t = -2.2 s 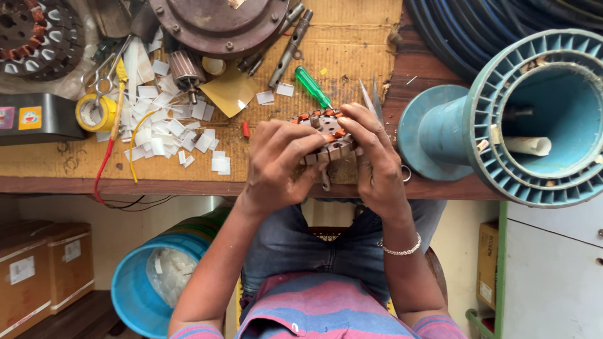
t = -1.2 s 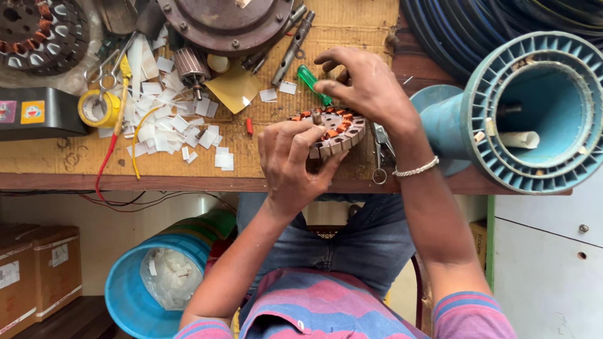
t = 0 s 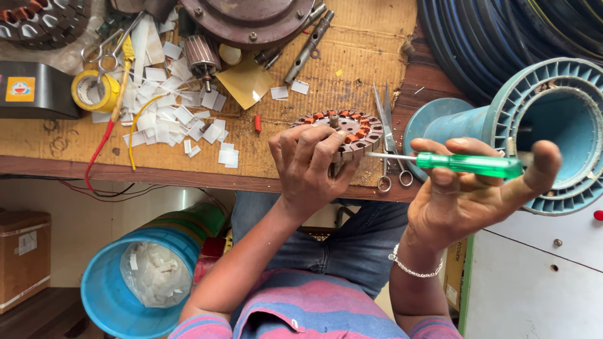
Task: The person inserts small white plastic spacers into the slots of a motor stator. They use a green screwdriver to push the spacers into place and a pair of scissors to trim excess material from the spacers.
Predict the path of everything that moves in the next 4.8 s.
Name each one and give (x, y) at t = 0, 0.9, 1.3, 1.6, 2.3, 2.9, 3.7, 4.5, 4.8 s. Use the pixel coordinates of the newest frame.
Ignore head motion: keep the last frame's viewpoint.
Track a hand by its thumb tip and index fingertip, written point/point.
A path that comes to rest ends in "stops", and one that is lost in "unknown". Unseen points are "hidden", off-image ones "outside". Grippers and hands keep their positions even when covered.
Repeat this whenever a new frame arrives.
round motor stator with copper windings: (340, 134) (334, 134) (332, 135) (331, 133) (330, 135) (339, 139) (331, 142) stops
green-handled screwdriver: (448, 162) (410, 164) (398, 164) (377, 166) (371, 163) (405, 198) (356, 107) stops
steel scissors: (389, 139) (389, 139) (389, 139) (389, 139) (389, 139) (389, 139) (389, 139) (389, 139) (404, 163)
left hand: (359, 152)/(343, 135) (341, 163)/(333, 137) (336, 160)/(332, 136) (335, 159)/(332, 136) (330, 158)/(328, 139) (334, 165)/(341, 135) (315, 172)/(299, 149) (236, 189)/(221, 154) (228, 185)/(221, 178)
right hand: (443, 164)/(533, 153) (417, 180)/(484, 165) (403, 180)/(460, 166) (376, 174)/(415, 166) (365, 161)/(402, 151) (407, 200)/(460, 198) (405, 151)/(405, 141) (412, 194)/(427, 171) (412, 197)/(423, 179)

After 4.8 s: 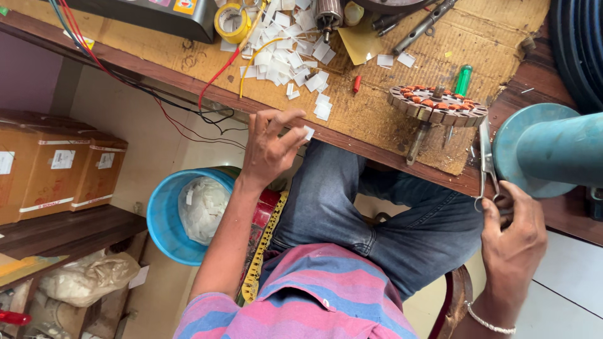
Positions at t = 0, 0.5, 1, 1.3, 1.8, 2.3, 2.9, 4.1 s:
steel scissors: (487, 162) (488, 215) (401, 213) (399, 211) (399, 211) (415, 212) (480, 139) (489, 137)
small white plastic spacer: (308, 133) (336, 151) (403, 184) (400, 185) (399, 184) (392, 174) (405, 205) (403, 180)
left hand: (305, 141)/(304, 131) (335, 155)/(336, 137) (400, 179)/(401, 175) (399, 178)/(399, 176) (400, 176)/(400, 174) (388, 169)/(391, 167) (398, 202)/(402, 200) (397, 182)/(399, 178)
right hand: (484, 202)/(503, 184) (451, 234)/(473, 207) (383, 266)/(374, 225) (384, 264)/(371, 229) (381, 263)/(371, 230) (393, 252)/(391, 228) (469, 176)/(479, 175) (402, 180)/(415, 179)

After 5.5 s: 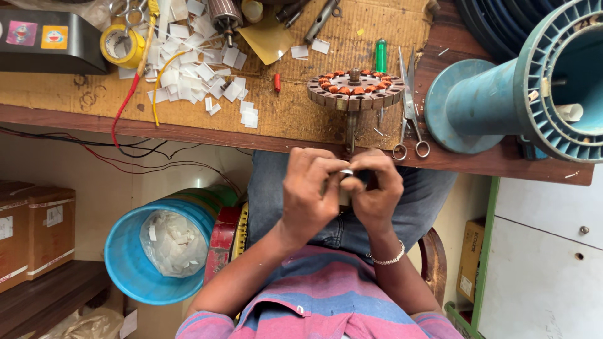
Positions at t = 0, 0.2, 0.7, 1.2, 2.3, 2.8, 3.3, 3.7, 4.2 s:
round motor stator with copper windings: (354, 90) (354, 90) (354, 90) (354, 90) (354, 90) (354, 90) (365, 91) (362, 89) (361, 78)
small white plastic spacer: (347, 172) (359, 174) (343, 181) (336, 181) (345, 186) (364, 168) (421, 143) (382, 121) (375, 105)
left hand: (337, 171)/(341, 163) (353, 176)/(355, 167) (338, 182)/(338, 176) (331, 182)/(329, 182) (342, 192)/(343, 176) (345, 184)/(345, 150) (365, 102)/(375, 77) (365, 106)/(370, 79) (364, 93)/(374, 65)
right hand: (347, 177)/(360, 162) (361, 170)/(368, 163) (343, 179)/(350, 177) (337, 182)/(342, 175) (352, 181)/(350, 178) (371, 165)/(367, 159) (421, 138)/(434, 137) (380, 120)/(394, 121) (377, 103)/(391, 100)

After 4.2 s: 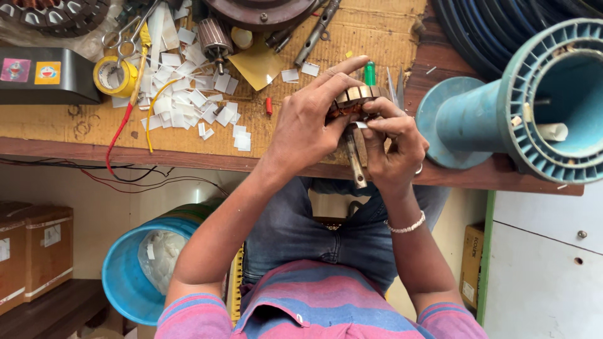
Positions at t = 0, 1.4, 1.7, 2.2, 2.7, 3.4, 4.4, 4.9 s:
round motor stator with copper windings: (344, 100) (359, 96) (362, 101) (359, 103) (357, 102) (352, 107) (341, 127) (340, 126)
small white plastic spacer: (360, 125) (375, 128) (415, 135) (370, 132) (361, 124) (347, 134) (339, 146) (334, 151)
left hand: (348, 115)/(355, 89) (357, 113)/(370, 76) (360, 119)/(370, 85) (358, 121)/(367, 91) (350, 119)/(362, 83) (328, 123)/(337, 109) (315, 168)/(328, 80) (323, 147)/(331, 120)
right hand: (361, 123)/(375, 120) (378, 126)/(388, 121) (416, 141)/(416, 133) (371, 130)/(386, 129) (363, 122)/(375, 120) (347, 133)/(361, 132) (345, 143)/(354, 145) (338, 147)/(346, 150)

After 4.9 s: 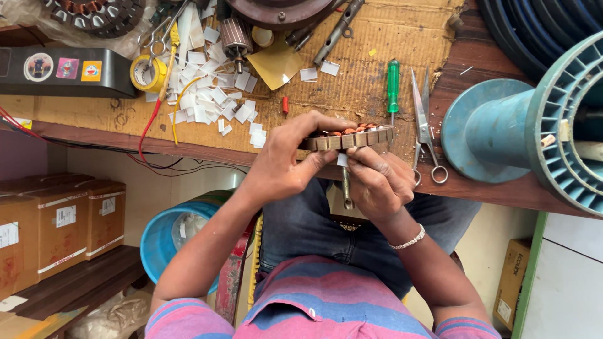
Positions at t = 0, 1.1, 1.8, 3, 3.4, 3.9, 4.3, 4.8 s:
round motor stator with copper windings: (346, 137) (381, 125) (388, 122) (390, 120) (389, 123) (388, 123) (362, 121) (388, 126)
small white plastic spacer: (343, 160) (410, 134) (404, 132) (399, 130) (392, 133) (387, 134) (372, 131) (391, 138)
left hand: (331, 156)/(341, 128) (383, 139)/(379, 111) (387, 137)/(384, 107) (376, 135)/(387, 100) (373, 139)/(384, 104) (365, 143)/(378, 112) (355, 135)/(352, 106) (371, 141)/(378, 109)
right hand: (349, 156)/(355, 161) (408, 134)/(428, 133) (406, 130)/(417, 132) (401, 129)/(408, 133) (401, 133)/(402, 132) (392, 134)/(391, 132) (381, 132)/(382, 129) (395, 134)/(399, 134)

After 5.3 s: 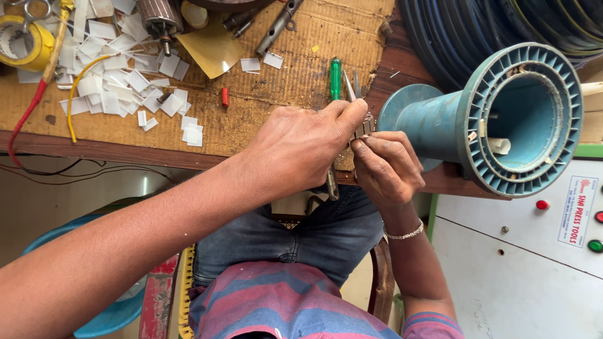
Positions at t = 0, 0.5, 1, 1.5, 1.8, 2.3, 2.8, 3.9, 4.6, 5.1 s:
round motor stator with copper windings: (358, 128) (351, 136) (338, 128) (323, 121) (336, 118) (345, 120) (341, 117) (348, 117) (352, 115) (340, 109)
small white plastic spacer: (351, 140) (348, 138) (345, 136) (341, 132) (344, 129) (346, 130) hidden hidden hidden hidden
left hand: (329, 150)/(355, 103) (334, 159)/(343, 123) (331, 144)/(332, 112) (322, 136)/(316, 106) (323, 137)/(317, 124) (324, 132)/(318, 118) (321, 133)/(316, 118) (322, 139)/(322, 119) (327, 145)/(324, 122) (327, 130)/(317, 117)
right hand: (353, 137)/(356, 137) (349, 146)/(347, 142) (352, 137)/(352, 138) (347, 129)/(352, 128) (350, 129)/(357, 129) (354, 129)/(353, 127) (349, 130)/(342, 126) (350, 131)/(343, 130) (353, 131)/(346, 125) (348, 126)/(340, 120)

